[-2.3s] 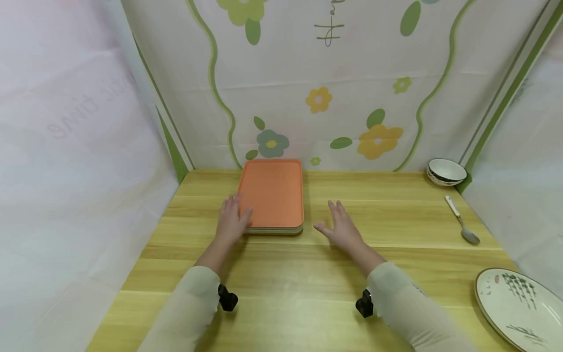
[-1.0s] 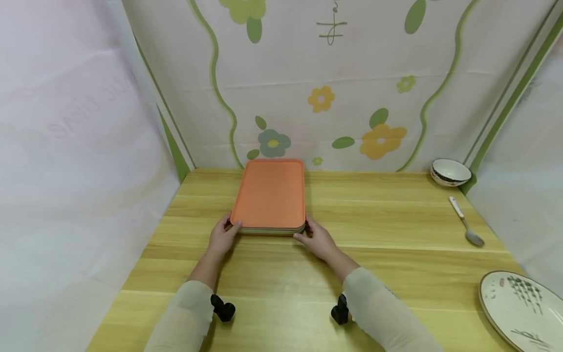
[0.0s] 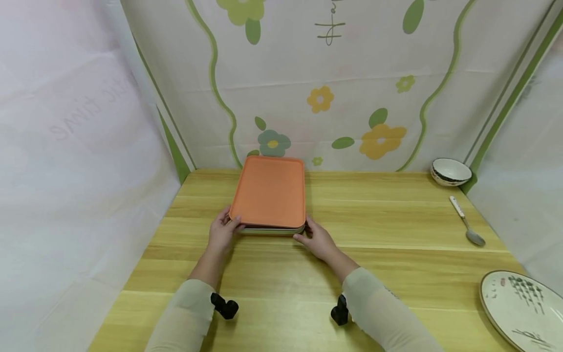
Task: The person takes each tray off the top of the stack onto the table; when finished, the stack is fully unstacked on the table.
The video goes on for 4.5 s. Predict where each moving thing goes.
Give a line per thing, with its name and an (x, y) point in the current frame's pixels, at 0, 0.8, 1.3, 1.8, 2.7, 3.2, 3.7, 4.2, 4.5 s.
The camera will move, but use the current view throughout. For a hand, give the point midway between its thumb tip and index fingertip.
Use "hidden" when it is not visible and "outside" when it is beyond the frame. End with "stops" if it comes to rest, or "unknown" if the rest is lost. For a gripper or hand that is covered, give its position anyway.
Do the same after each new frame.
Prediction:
orange tray: (271, 192) (235, 187) (209, 197) (198, 202) stops
left hand: (233, 212) (194, 212) (165, 223) (153, 229) (155, 235) (155, 233) (161, 227) (213, 221) (231, 224)

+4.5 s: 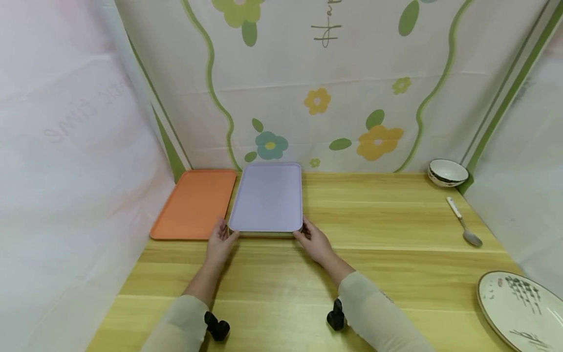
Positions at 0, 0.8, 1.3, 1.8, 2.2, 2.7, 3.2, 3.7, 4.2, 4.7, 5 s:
lavender tray: (267, 198) (265, 198) (263, 198) (263, 196) (263, 195) (265, 194) (288, 191) (319, 192) (339, 199) (338, 202) (335, 203)
right hand: (298, 224) (297, 223) (294, 222) (293, 217) (291, 216) (297, 215) (325, 213) (357, 215) (381, 224) (379, 226) (374, 225)

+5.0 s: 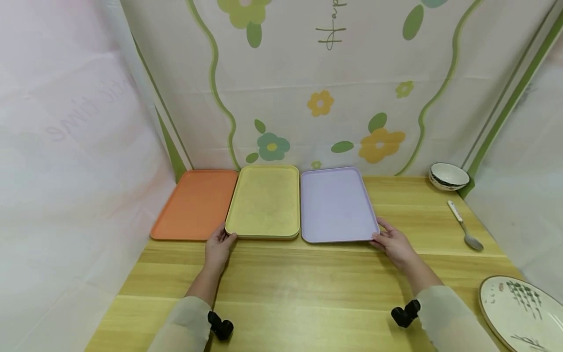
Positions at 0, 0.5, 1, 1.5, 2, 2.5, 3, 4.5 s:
yellow tray: (266, 200) (266, 200) (266, 200) (266, 200) (266, 200) (265, 201) (265, 199) (279, 185)
right hand: (376, 227) (371, 230) (363, 221) (324, 217) (303, 220) (298, 222) (296, 217) (316, 203)

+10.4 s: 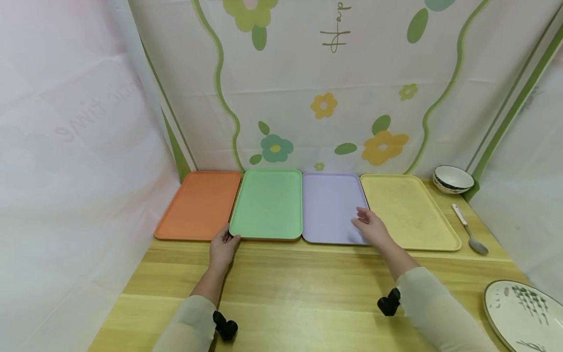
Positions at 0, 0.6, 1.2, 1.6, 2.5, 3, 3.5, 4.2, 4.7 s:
green tray: (268, 203) (268, 203) (268, 203) (268, 203) (270, 201) (286, 196) (314, 191) (335, 198) (336, 223)
right hand: (357, 214) (316, 220) (302, 222) (300, 222) (303, 214) (320, 210) (356, 206) (386, 198) (387, 208)

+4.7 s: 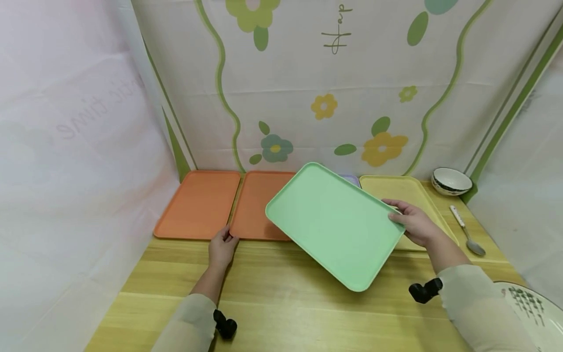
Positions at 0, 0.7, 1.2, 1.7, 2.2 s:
green tray: (335, 223) (330, 259) (326, 273) (324, 283) hidden
right hand: (386, 209) (372, 228) (367, 234) (359, 241) unknown

